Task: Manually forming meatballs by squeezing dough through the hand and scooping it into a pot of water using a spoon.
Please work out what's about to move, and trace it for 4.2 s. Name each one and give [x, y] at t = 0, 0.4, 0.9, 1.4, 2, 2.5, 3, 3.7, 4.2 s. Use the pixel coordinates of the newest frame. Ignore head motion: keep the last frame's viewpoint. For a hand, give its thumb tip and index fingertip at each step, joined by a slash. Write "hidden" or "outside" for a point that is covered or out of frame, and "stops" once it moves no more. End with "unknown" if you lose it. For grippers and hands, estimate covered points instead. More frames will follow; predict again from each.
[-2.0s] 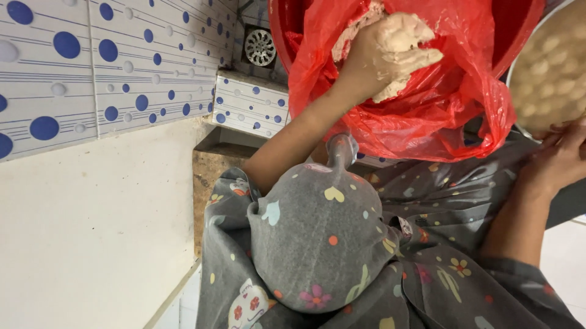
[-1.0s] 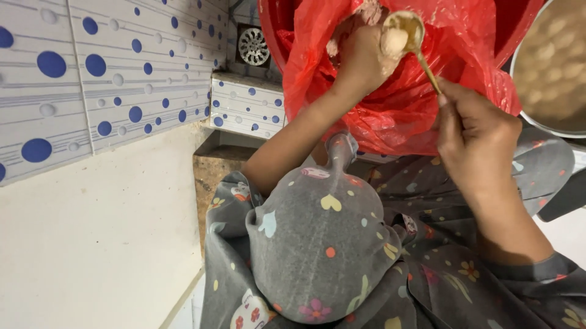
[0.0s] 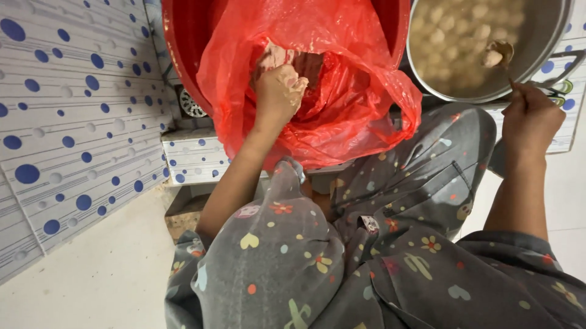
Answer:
gold metal spoon: [506, 69] [510, 76] [379, 87] [323, 115] [377, 109] [498, 59] [491, 62] [482, 64] [478, 67]
lump of pale meatball dough: [289, 80] [290, 80] [289, 91] [292, 86] [274, 83] [295, 53] [327, 9] [324, 91] [321, 88]
left hand: [302, 80]/[280, 90] [298, 84]/[280, 90] [312, 79]/[305, 60] [306, 70]/[305, 71] [302, 84]/[288, 80] unknown
right hand: [519, 94]/[511, 86] [523, 102]/[517, 93] [417, 118]/[412, 115] [355, 133]/[346, 127] [411, 129]/[404, 121] [492, 100]/[489, 83] [489, 101]/[486, 88] [481, 104]/[478, 92] [478, 105]/[474, 91]

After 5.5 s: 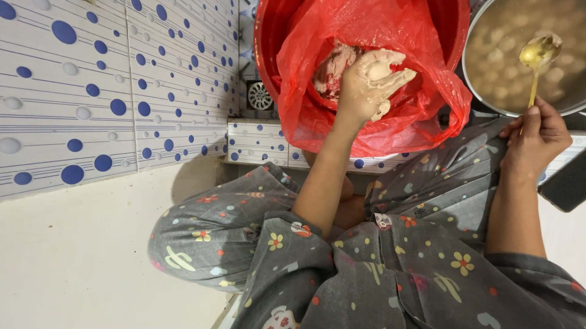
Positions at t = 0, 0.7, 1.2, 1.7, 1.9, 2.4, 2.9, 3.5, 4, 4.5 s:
gold metal spoon: [536, 71] [545, 56] [434, 60] [404, 77] [402, 85] [563, 40] [510, 60] [447, 84] [419, 126] [495, 141]
lump of pale meatball dough: [379, 75] [378, 76] [386, 87] [380, 91] [376, 92] [356, 77] [365, 76] [367, 78] [388, 85] [338, 100]
left hand: [401, 83]/[391, 59] [387, 62]/[391, 63] [414, 88]/[401, 70] [402, 81]/[399, 71] [379, 91]/[379, 88] [365, 77]/[360, 75] [374, 74]/[356, 80] [379, 57]/[369, 62] [425, 98]/[413, 94] [337, 67]/[339, 73]
right hand: [533, 107]/[530, 95] [549, 104]/[544, 86] [481, 102]/[465, 86] [440, 109]/[425, 93] [431, 111]/[422, 105] [571, 75]/[561, 73] outside [476, 110]/[472, 113] [443, 142]/[431, 135] [538, 183]/[523, 191]

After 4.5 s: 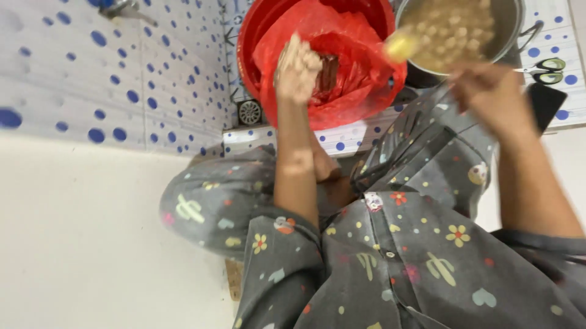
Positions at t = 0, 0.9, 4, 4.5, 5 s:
gold metal spoon: [417, 58] [483, 42] hidden hidden hidden
lump of pale meatball dough: [302, 66] [287, 5] [311, 55] [310, 45] [315, 50]
left hand: [296, 40]/[298, 43] outside [317, 41]/[316, 48] [324, 35]/[318, 34] [319, 42]/[321, 37]
right hand: [458, 80]/[450, 90] [521, 71]/[519, 89] unknown

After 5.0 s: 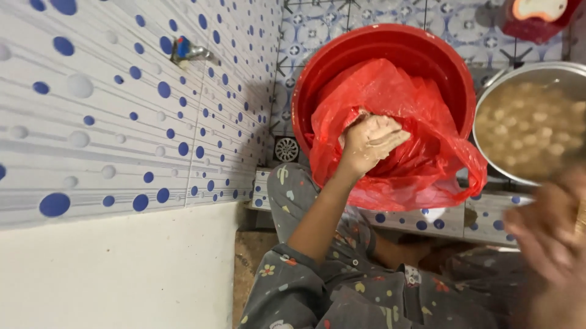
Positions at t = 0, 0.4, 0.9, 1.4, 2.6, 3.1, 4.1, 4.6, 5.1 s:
gold metal spoon: hidden [448, 111] [434, 133] [418, 139] [500, 148] [547, 133] [413, 171] [452, 152] [436, 135]
lump of pale meatball dough: [381, 135] [384, 145] [386, 145] [390, 162] [379, 149] [373, 147] [390, 157] [370, 149] [368, 145]
round pale meatball: hidden hidden hidden [386, 147] [489, 139] hidden hidden hidden hidden
left hand: [389, 129]/[391, 123] [401, 150]/[396, 136] [395, 146]/[390, 141] [410, 159]/[407, 149] [387, 149]/[374, 157] [381, 140]/[369, 149] [400, 152]/[399, 146] [382, 139]/[371, 137] [360, 125]/[372, 131]
right hand: [559, 175]/[546, 230] [463, 152]/[457, 167] [462, 165]/[457, 162] [447, 169]/[445, 160] [510, 162]/[505, 162] [547, 150]/[542, 144] [435, 183]/[427, 184] [488, 182]/[473, 172] [465, 157]/[457, 153]

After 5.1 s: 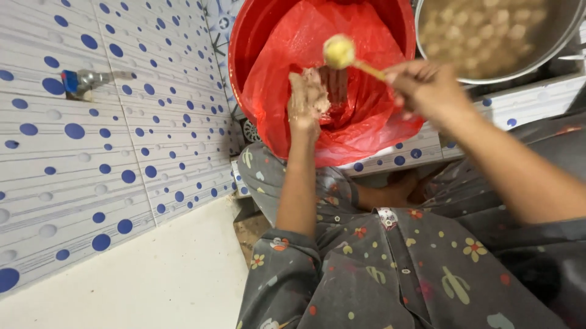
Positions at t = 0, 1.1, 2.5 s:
lump of pale meatball dough: [314, 95] [326, 97] [328, 94]
left hand: [295, 78]/[316, 78] [351, 95]/[337, 84] [341, 87]/[344, 86]

